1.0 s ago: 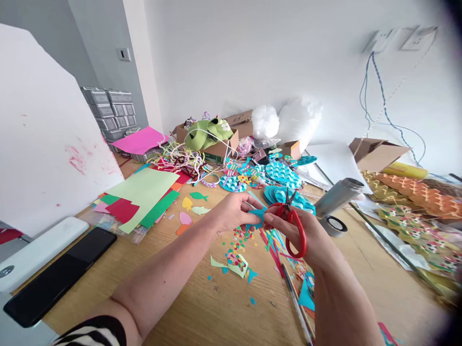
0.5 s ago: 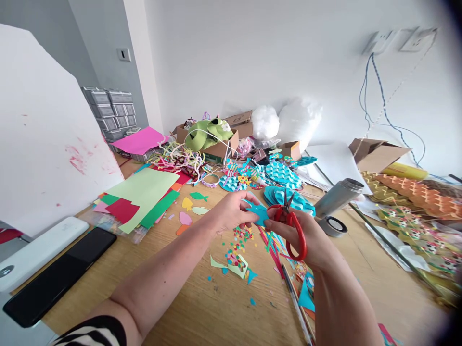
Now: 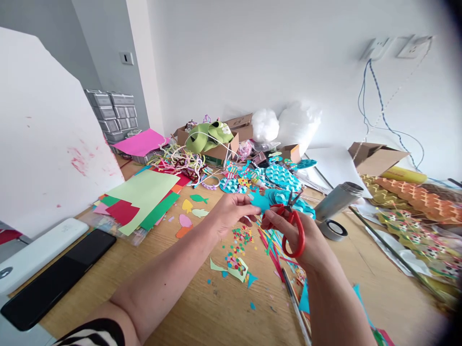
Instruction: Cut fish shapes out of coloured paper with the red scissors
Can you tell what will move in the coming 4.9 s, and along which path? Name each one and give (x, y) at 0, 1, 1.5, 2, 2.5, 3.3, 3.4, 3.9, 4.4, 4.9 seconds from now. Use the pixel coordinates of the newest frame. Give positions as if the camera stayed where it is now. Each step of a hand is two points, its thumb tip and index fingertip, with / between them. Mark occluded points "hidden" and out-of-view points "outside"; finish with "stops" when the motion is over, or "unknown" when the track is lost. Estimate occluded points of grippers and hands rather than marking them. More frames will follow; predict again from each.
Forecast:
red-handled scissors: (289, 222) (270, 228) stops
small blue paper piece: (261, 202) (252, 194) stops
left hand: (265, 210)/(259, 211) (258, 201)/(251, 202) (259, 200)/(249, 202) (260, 201)/(251, 203) stops
right hand: (264, 211)/(265, 222) (256, 214)/(252, 235) (256, 212)/(254, 234) (257, 212)/(255, 234) (256, 213)/(256, 234) (258, 212)/(255, 233) (258, 212)/(255, 233) (257, 211)/(256, 235) (256, 212)/(256, 235) (254, 213)/(257, 235)

